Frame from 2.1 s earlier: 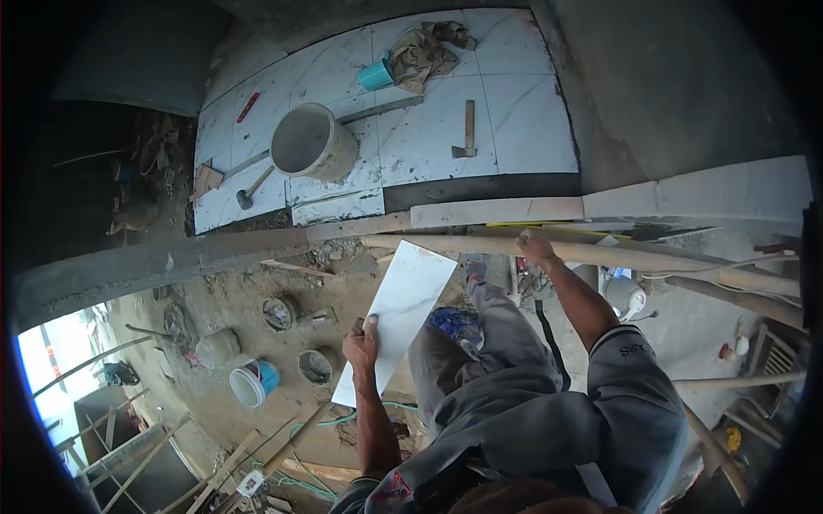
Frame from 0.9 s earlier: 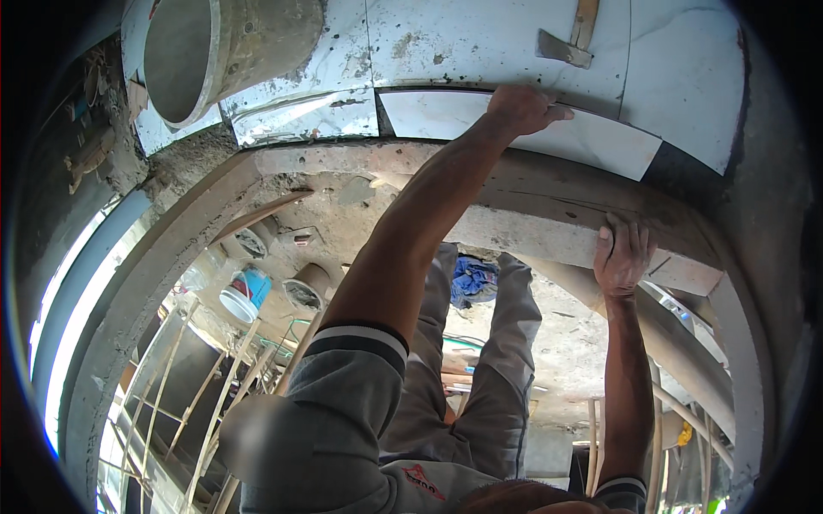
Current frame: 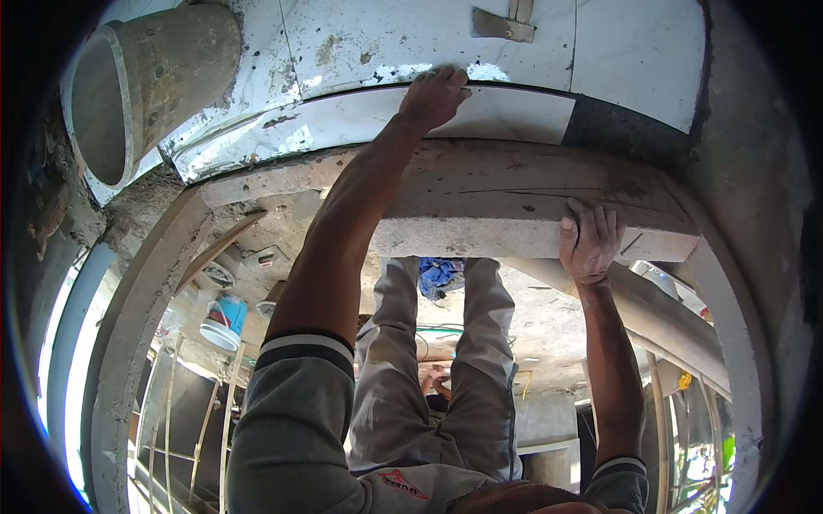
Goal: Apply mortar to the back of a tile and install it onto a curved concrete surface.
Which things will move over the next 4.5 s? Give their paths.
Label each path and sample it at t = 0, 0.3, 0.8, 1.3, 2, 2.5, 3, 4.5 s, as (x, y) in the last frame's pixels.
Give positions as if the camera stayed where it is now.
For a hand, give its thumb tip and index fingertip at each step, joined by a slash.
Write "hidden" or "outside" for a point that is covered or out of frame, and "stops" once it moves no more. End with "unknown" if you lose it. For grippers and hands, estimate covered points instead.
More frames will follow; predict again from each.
white marble-patterned rectangular tile: (440, 112) (436, 111) (436, 109) (454, 96) (466, 86) (472, 52) outside (522, 4)
wooden-handled hatchet hammer: (518, 13) (518, 13) (518, 13) (518, 13) (518, 13) (518, 13) (518, 13) (656, 137)
left hand: (471, 91)/(460, 82) (455, 93)/(455, 81) (314, 117)/(297, 107) (311, 117)/(308, 113) (320, 117)/(315, 115) (311, 81)/(314, 80) (266, 50)/(276, 48) (300, 28)/(304, 29)
right hand: (565, 215)/(575, 201) (565, 216)/(575, 202) (591, 150)/(598, 133) (566, 113)/(579, 110) (586, 80)/(592, 87) (614, 54)/(607, 64) outside (660, 150)/(651, 128)

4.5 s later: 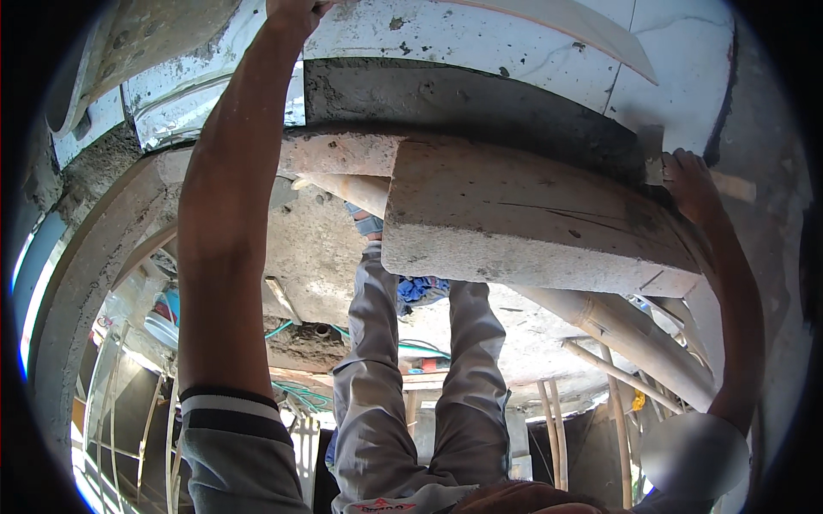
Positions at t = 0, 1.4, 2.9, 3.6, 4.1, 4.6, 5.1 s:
white marble-patterned rectangular tile: (553, 15) (496, 15) stops
wooden-handled hatchet hammer: (676, 173) (459, 96) (303, 95) (290, 93) (318, 122) (273, 93) (306, 112)
left hand: outside (301, 166)/(323, 161) (285, 181)/(313, 179) (286, 180)/(316, 176) (287, 178)/(321, 174) (289, 179)/(321, 173) (293, 176)/(322, 171)
right hand: (673, 185)/(669, 163) (501, 122)/(518, 107) (373, 118)/(392, 93) (367, 122)/(383, 94) (381, 139)/(393, 116) (353, 112)/(373, 89) (377, 119)/(393, 99)

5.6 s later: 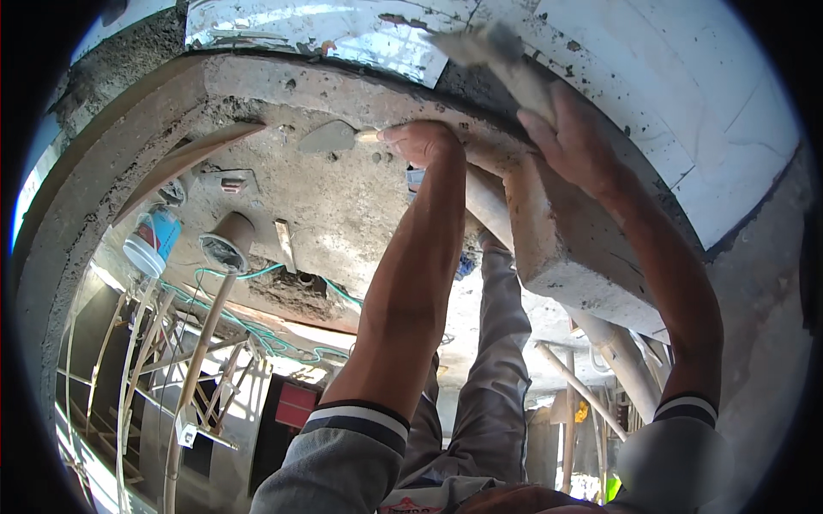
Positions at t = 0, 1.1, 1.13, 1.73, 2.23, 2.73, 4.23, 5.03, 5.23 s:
wooden-handled hatchet hammer: (522, 81) (513, 89) (508, 71) (520, 91) (527, 99) (557, 92) (509, 111) (549, 127) (583, 96)
right hand: (525, 117)/(545, 104) (520, 129)/(542, 120) (518, 123)/(541, 116) (532, 121)/(554, 117) (544, 136)/(563, 128) (570, 127)/(585, 124) (524, 137)/(538, 118) (558, 142)/(574, 129) (565, 128)/(579, 123)

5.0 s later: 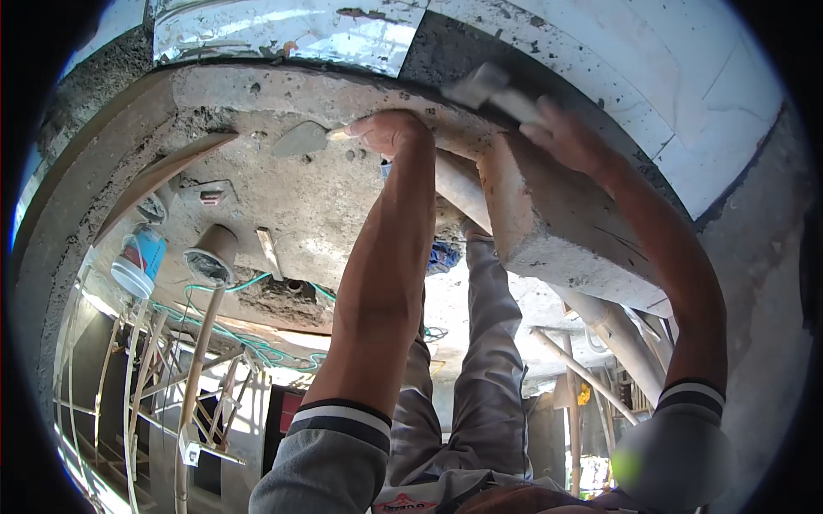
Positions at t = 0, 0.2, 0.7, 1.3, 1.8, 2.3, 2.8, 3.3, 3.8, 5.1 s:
wooden-handled hatchet hammer: (517, 107) (549, 71) (513, 105) (528, 114) (550, 132) (586, 103) (564, 132) (569, 148) (571, 105) (513, 31)
right hand: (527, 121)/(543, 106) (533, 106)/(548, 100) (529, 120)/(546, 105) (545, 139)/(557, 121) (563, 147)/(573, 138) (573, 138)/(583, 125) (578, 157)/(586, 141) (582, 170)/(591, 156) (562, 141)/(571, 120) (504, 88)/(526, 85)

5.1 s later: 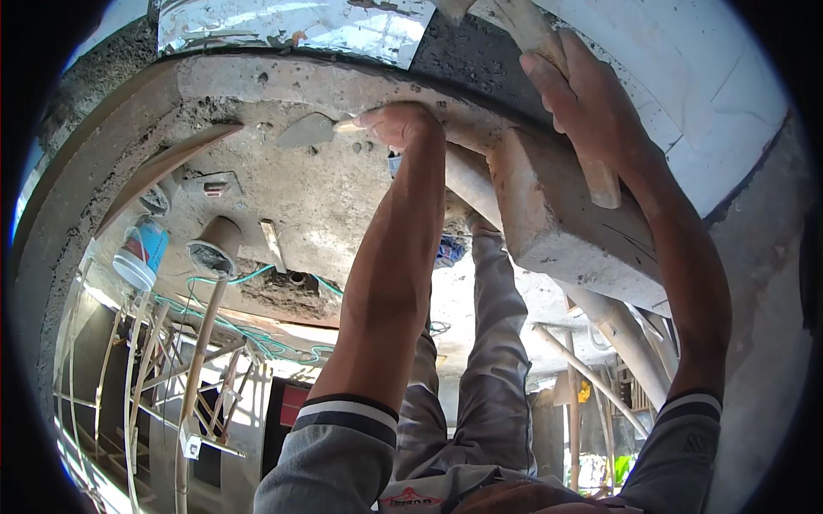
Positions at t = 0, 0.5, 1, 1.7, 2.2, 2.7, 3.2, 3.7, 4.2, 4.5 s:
wooden-handled hatchet hammer: (532, 35) (492, 90) (508, 63) (511, 84) (510, 75) (513, 96) (520, 94) (516, 84) (514, 93) (508, 105)
right hand: (522, 90)/(542, 88) (505, 113)/(526, 103) (512, 113)/(531, 101) (528, 103)/(547, 101) (530, 110)/(552, 105) (534, 122)/(553, 114) (536, 125)/(554, 117) (531, 122)/(550, 109) (532, 118)/(552, 107) (533, 129)/(547, 114)

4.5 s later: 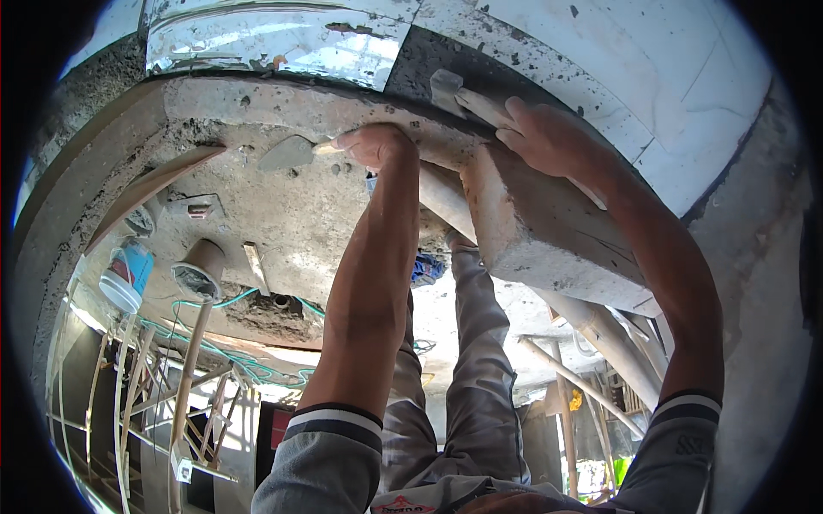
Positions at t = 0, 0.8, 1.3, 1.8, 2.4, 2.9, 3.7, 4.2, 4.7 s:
wooden-handled hatchet hammer: (484, 108) (554, 89) (530, 123) (551, 115) (566, 111) (536, 124) (521, 123) (521, 87) (491, 110)
right hand: (509, 131)/(523, 115) (544, 133)/(560, 127) (543, 147)/(558, 138) (547, 146)/(563, 136) (554, 141)/(567, 130) (542, 149)/(554, 129) (534, 129)/(544, 111) (520, 120)/(534, 106) (509, 136)/(522, 118)

